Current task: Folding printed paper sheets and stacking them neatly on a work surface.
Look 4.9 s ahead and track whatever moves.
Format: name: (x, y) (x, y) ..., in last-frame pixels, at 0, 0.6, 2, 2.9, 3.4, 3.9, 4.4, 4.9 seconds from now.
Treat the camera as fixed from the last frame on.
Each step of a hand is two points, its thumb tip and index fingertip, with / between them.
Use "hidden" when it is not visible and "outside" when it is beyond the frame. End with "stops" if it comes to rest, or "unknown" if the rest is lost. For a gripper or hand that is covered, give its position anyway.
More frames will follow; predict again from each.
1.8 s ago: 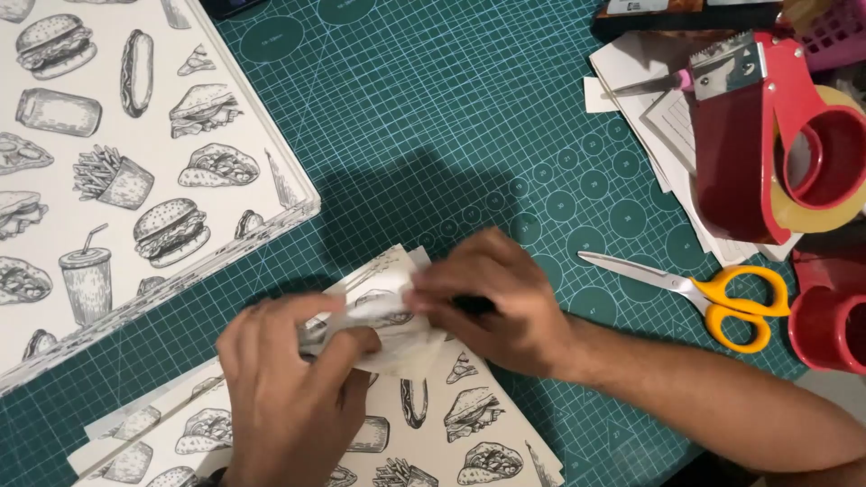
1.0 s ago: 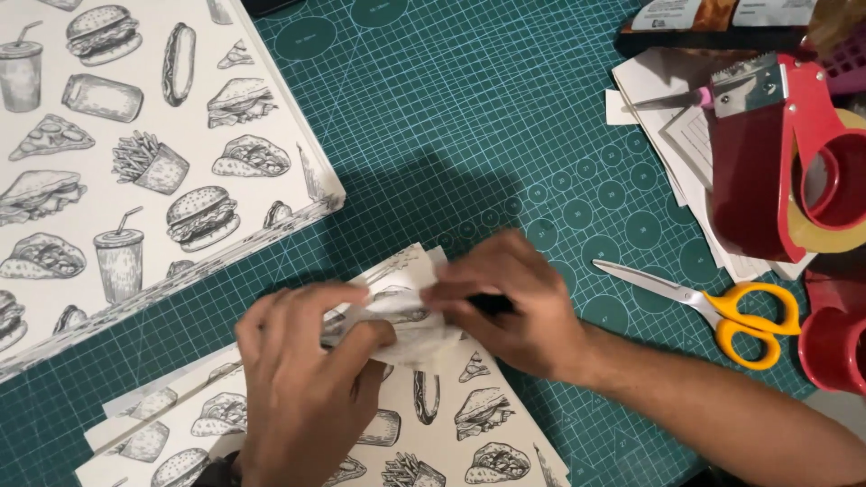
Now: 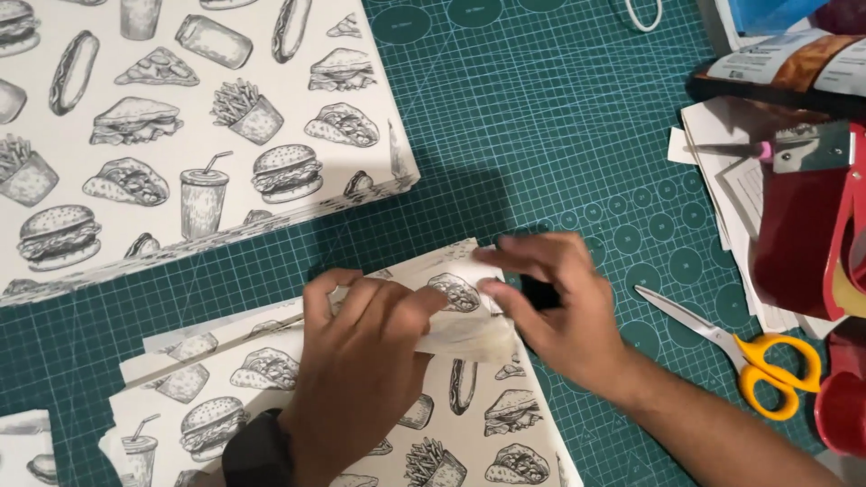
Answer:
bundle of food-print paper sheets: (345, 433) (335, 438) (330, 443) (335, 442) (354, 434) (361, 434) stops
left hand: (413, 328)/(436, 304) (429, 318)/(430, 324) (424, 313)/(443, 318) (421, 321)/(435, 305) (420, 319)/(434, 329) (431, 324)/(430, 318) (427, 320)/(436, 327) (420, 320)/(435, 313)
right hand: (487, 291)/(504, 246) (494, 309)/(522, 271) (492, 288)/(504, 247) (478, 296)/(484, 250) (483, 292)/(497, 246) (493, 297)/(502, 266) (506, 288)/(513, 254) (483, 292)/(484, 257)

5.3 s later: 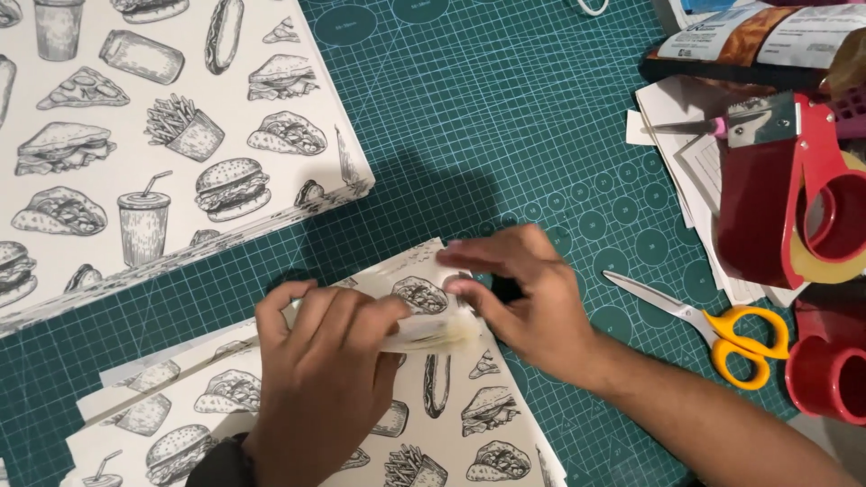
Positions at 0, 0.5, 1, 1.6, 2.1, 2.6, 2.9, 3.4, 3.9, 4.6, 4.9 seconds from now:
left hand: (384, 329)/(400, 317) (387, 332)/(404, 331) (396, 323)/(400, 337) (398, 334)/(393, 328) (400, 334)/(398, 327) (393, 336)/(395, 330) (393, 338)/(396, 330) (383, 325)/(398, 336) (395, 323)/(397, 335) (379, 334)/(394, 325) (400, 336)/(400, 318)
right hand: (450, 292)/(450, 257) (450, 289)/(456, 251) (452, 287)/(457, 255) (459, 293)/(467, 268) (469, 293)/(474, 271) (450, 296)/(459, 246) (456, 297)/(457, 268) (448, 290)/(453, 252) (450, 288)/(453, 255) (459, 284)/(463, 240) (458, 295)/(468, 259)

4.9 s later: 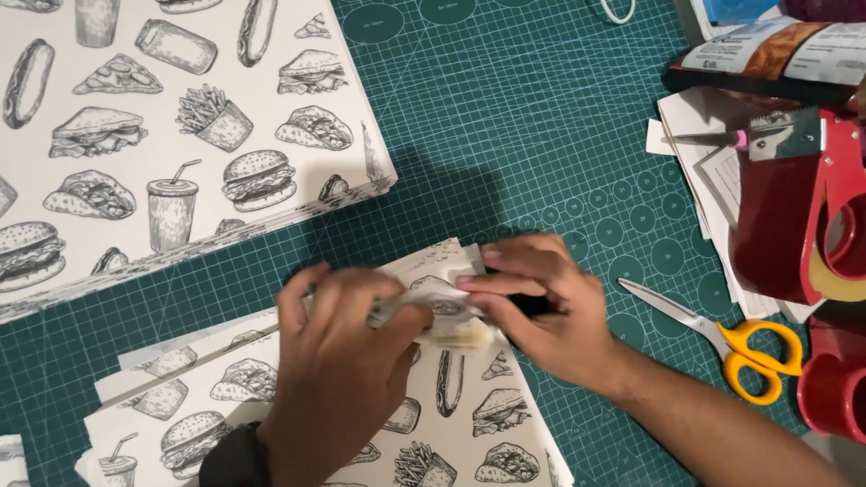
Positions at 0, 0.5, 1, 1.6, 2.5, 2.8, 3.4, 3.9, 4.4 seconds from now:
bundle of food-print paper sheets: (344, 441) (345, 439) (344, 437) (343, 408) (336, 414) (336, 416) stops
right hand: (478, 295)/(491, 260) (486, 290)/(499, 255) (484, 284)/(491, 241) (475, 286)/(481, 242) (471, 287)/(482, 239) (497, 286)/(492, 262) (474, 288)/(481, 249) stops

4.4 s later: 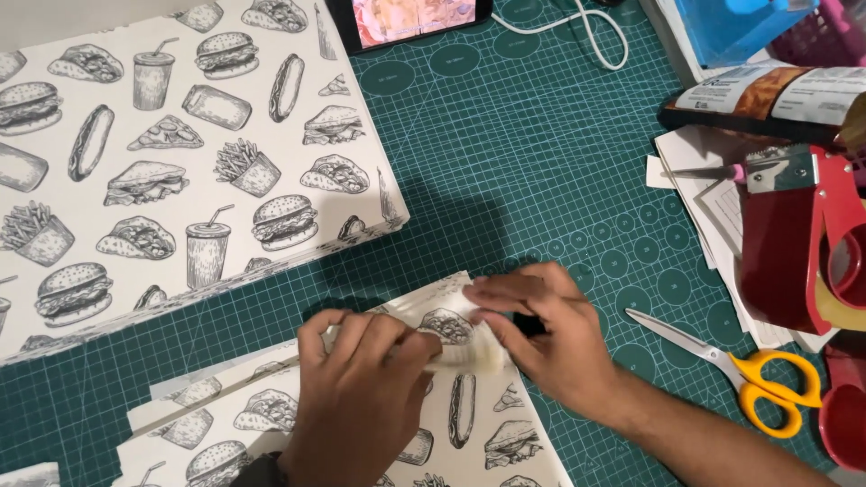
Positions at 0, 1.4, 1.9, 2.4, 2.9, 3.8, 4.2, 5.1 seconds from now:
bundle of food-print paper sheets: (349, 455) (355, 471) outside outside (363, 465) (362, 472) outside outside
left hand: (433, 355)/(428, 354) (440, 354)/(425, 362) (409, 426)/(433, 434) outside outside unknown
right hand: (481, 323)/(483, 285) (516, 412)/(509, 301) (505, 454)/(467, 387) (492, 427)/(457, 397) (490, 388)/(476, 380) (491, 401)/(468, 366) (487, 430)/(456, 403) (495, 441)/(457, 393)

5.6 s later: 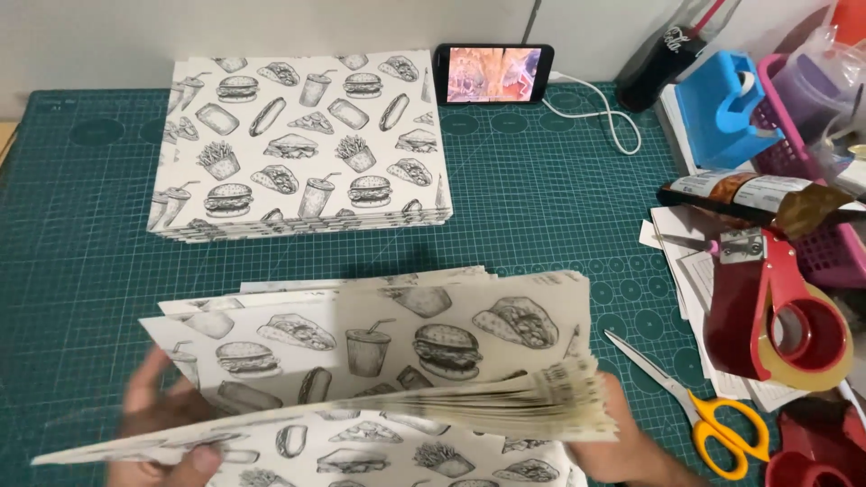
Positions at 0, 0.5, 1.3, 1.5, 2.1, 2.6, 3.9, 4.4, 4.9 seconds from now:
bundle of food-print paper sheets: (359, 406) (381, 375) (656, 206) (662, 205) (684, 203) (655, 225) (343, 64) (292, 126) (299, 129)
left hand: (215, 451)/(168, 334) (274, 379)/(252, 340) (537, 157)/(535, 122) (541, 154)/(535, 117) (559, 168)/(550, 136) (551, 190)/(536, 155) (159, 31)/(133, 1) (188, 114)/(184, 104) (181, 199)/(179, 175)
right hand: (527, 399)/(499, 385) (511, 342)/(487, 327) (785, 275)/(797, 258) (796, 277)/(830, 258) (813, 293)/(840, 291) (764, 297)/(806, 271) (503, 49)/outside (385, 104)/(382, 82) (375, 103)/(377, 83)

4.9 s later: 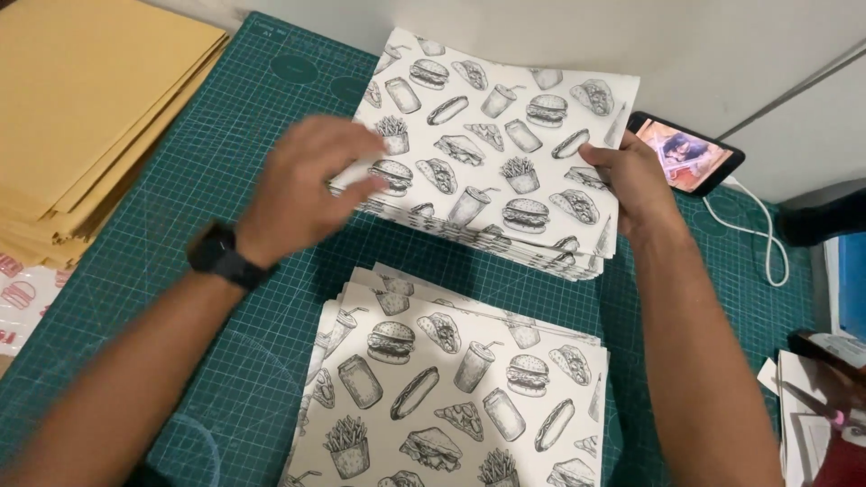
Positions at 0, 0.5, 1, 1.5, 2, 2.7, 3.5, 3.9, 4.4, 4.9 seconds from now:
bundle of food-print paper sheets: (484, 142) (480, 143) (479, 137) (489, 135) (490, 133) (488, 136) (489, 136) (489, 136) (502, 133) (507, 133)
left hand: (386, 176)/(387, 151) (401, 208)/(403, 198) (399, 203)/(404, 195) (402, 201)/(405, 194) (392, 204)/(344, 116) (388, 205)/(346, 120) (389, 200)/(356, 128) (390, 200)/(359, 130) (395, 203)/(384, 184) (396, 200)/(383, 197)
right hand: (576, 150)/(579, 129) (572, 147)/(580, 131) (645, 129)/(661, 119) (547, 261)/(567, 232) (546, 257)/(586, 213) (548, 257)/(591, 212) (551, 255)/(590, 213) (551, 254)/(583, 218) (544, 257)/(590, 217) (551, 256)/(591, 218)

